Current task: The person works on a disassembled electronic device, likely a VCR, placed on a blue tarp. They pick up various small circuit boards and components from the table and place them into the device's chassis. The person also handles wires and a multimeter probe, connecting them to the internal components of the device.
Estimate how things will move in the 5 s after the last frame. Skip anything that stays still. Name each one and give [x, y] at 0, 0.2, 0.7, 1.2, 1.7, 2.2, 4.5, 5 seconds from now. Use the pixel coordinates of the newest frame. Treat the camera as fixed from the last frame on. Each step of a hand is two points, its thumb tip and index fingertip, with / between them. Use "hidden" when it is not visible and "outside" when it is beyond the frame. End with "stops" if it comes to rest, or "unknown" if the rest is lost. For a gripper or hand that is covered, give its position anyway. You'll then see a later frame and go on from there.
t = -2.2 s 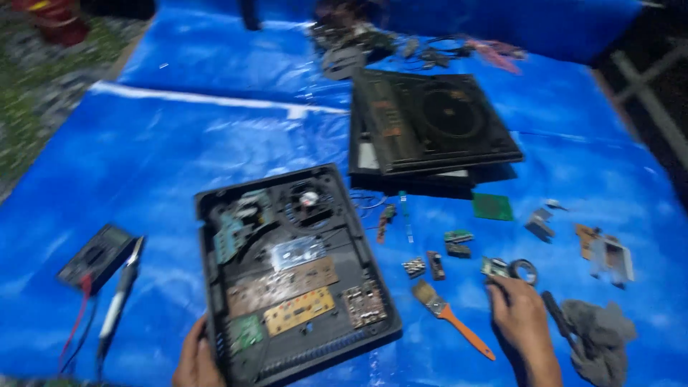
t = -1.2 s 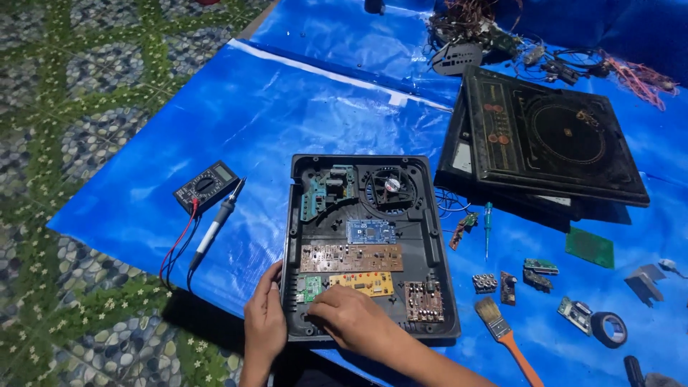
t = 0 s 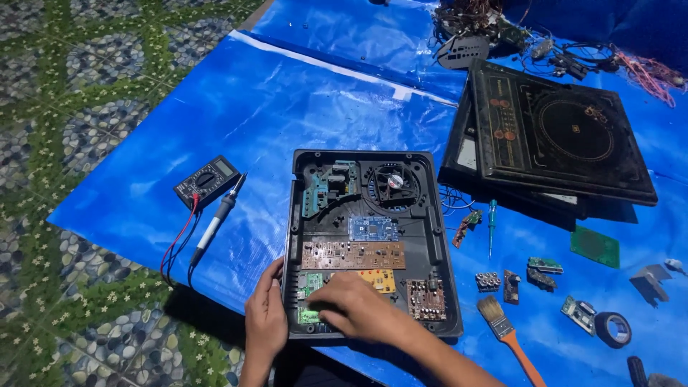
long narrow green circuit board: [310, 316] [328, 314] [327, 315] [323, 314] [317, 314] [326, 313] stops
small reddish-brown circuit board: [541, 281] [541, 281] [541, 281] [541, 281] [541, 281] [541, 281] [542, 273] [517, 285]
right hand: [323, 315]/[311, 299] [355, 289]/[346, 274] [354, 323]/[353, 301] [338, 305]/[339, 289] [315, 300]/[312, 285] [347, 290]/[343, 272] [557, 278]/[550, 264] [522, 281]/[511, 278]

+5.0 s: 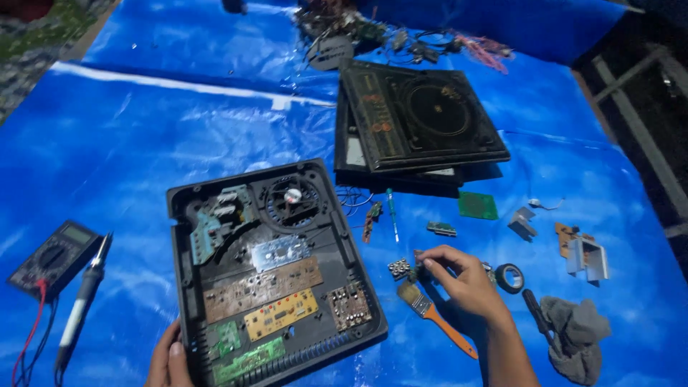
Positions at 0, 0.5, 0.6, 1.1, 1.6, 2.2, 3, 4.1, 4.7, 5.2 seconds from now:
small reddish-brown circuit board: [424, 263] [417, 274] [422, 272] [388, 281] [321, 335] [311, 336] [429, 246] [436, 250] stops
small dark brown circuit board: [422, 266] [422, 266] [422, 266] [422, 266] [422, 266] [422, 266] [422, 266] [400, 264] [310, 341] [306, 338]
right hand: [424, 261]/[416, 260] [411, 285]/[408, 264] [416, 282]/[412, 261] [391, 298]/[396, 296] [320, 344]/[313, 333] [312, 343]/[310, 332] [432, 250]/[436, 243] [414, 272]/[412, 257] [321, 345]/[316, 332] [319, 340]/[312, 326]

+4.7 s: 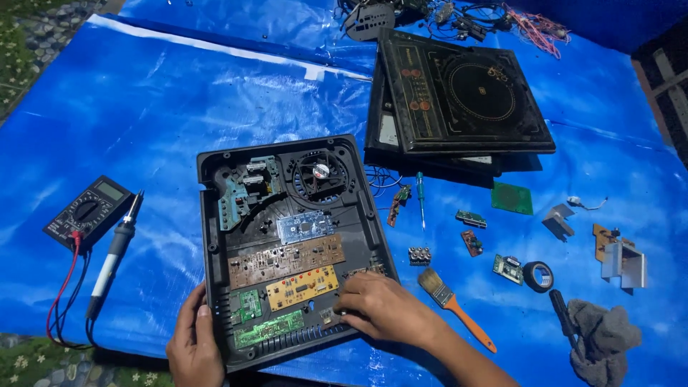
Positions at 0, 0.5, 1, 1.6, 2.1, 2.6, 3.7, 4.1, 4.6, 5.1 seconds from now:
right hand: [341, 321]/[336, 308] [339, 315]/[333, 302] [342, 315]/[337, 302] [363, 301]/[358, 286] [378, 287]/[372, 270] [416, 265]/[412, 249] [449, 246]/[455, 216] [475, 256]/[478, 241] [433, 263]/[430, 239] [470, 253]/[473, 241]

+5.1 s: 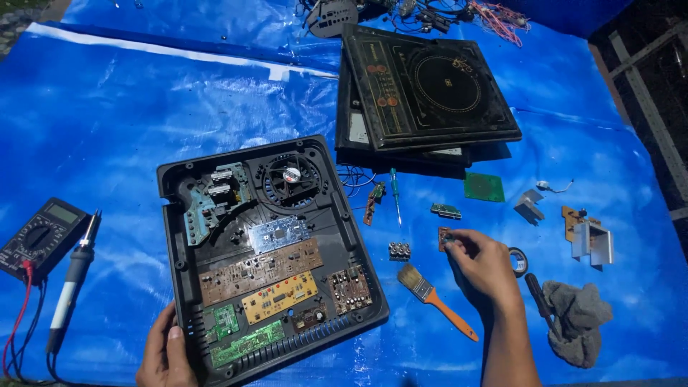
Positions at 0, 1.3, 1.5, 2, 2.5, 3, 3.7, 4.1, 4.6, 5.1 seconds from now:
small reddish-brown circuit board: [445, 240] [336, 245] stops
green circuit board with silver connectors: [486, 256] [486, 256] [486, 256] [486, 256] [486, 256] [494, 267] [468, 263] [432, 260] [431, 263] [427, 253]
right hand: [448, 245]/[450, 233] [335, 260]/[334, 235] [335, 259]/[334, 234] [334, 260]/[335, 236] [408, 223]/[409, 200] [493, 278]/[498, 244] [473, 255]/[477, 250] [440, 254]/[434, 248] [439, 264]/[432, 246] [414, 249]/[413, 226]

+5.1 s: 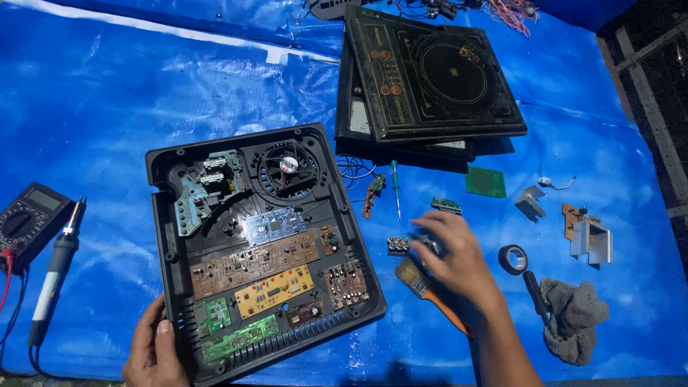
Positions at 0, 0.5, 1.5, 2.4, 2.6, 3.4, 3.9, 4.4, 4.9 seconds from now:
small reddish-brown circuit board: [329, 240] [326, 242] [459, 226] stops
green circuit board with silver connectors: [427, 246] [427, 246] [428, 253] [386, 237] [331, 248] stops
right hand: [414, 246]/[413, 221] [332, 252]/[323, 230] [423, 270]/[418, 241] [392, 240]/[386, 219] [340, 249]/[329, 232] [330, 241]/[331, 238] [327, 242]/[329, 237] [405, 215]/[404, 202] [424, 233]/[422, 218]

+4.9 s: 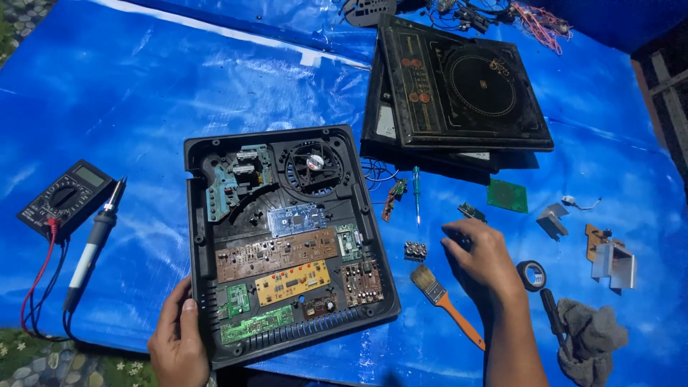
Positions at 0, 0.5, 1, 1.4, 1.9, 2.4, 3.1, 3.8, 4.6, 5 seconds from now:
small reddish-brown circuit board: [478, 232] [476, 230] [484, 228] [473, 233] [421, 246] [443, 238] [427, 234] [330, 210] [328, 207] [332, 204]
right hand: [444, 241]/[443, 226] [464, 236]/[468, 218] [472, 232]/[481, 211] [464, 237]/[465, 219] [420, 259]/[414, 233] [457, 245]/[455, 225] [430, 242]/[425, 229] [344, 214]/[332, 204] [340, 208]/[333, 200] [342, 203]/[342, 198]

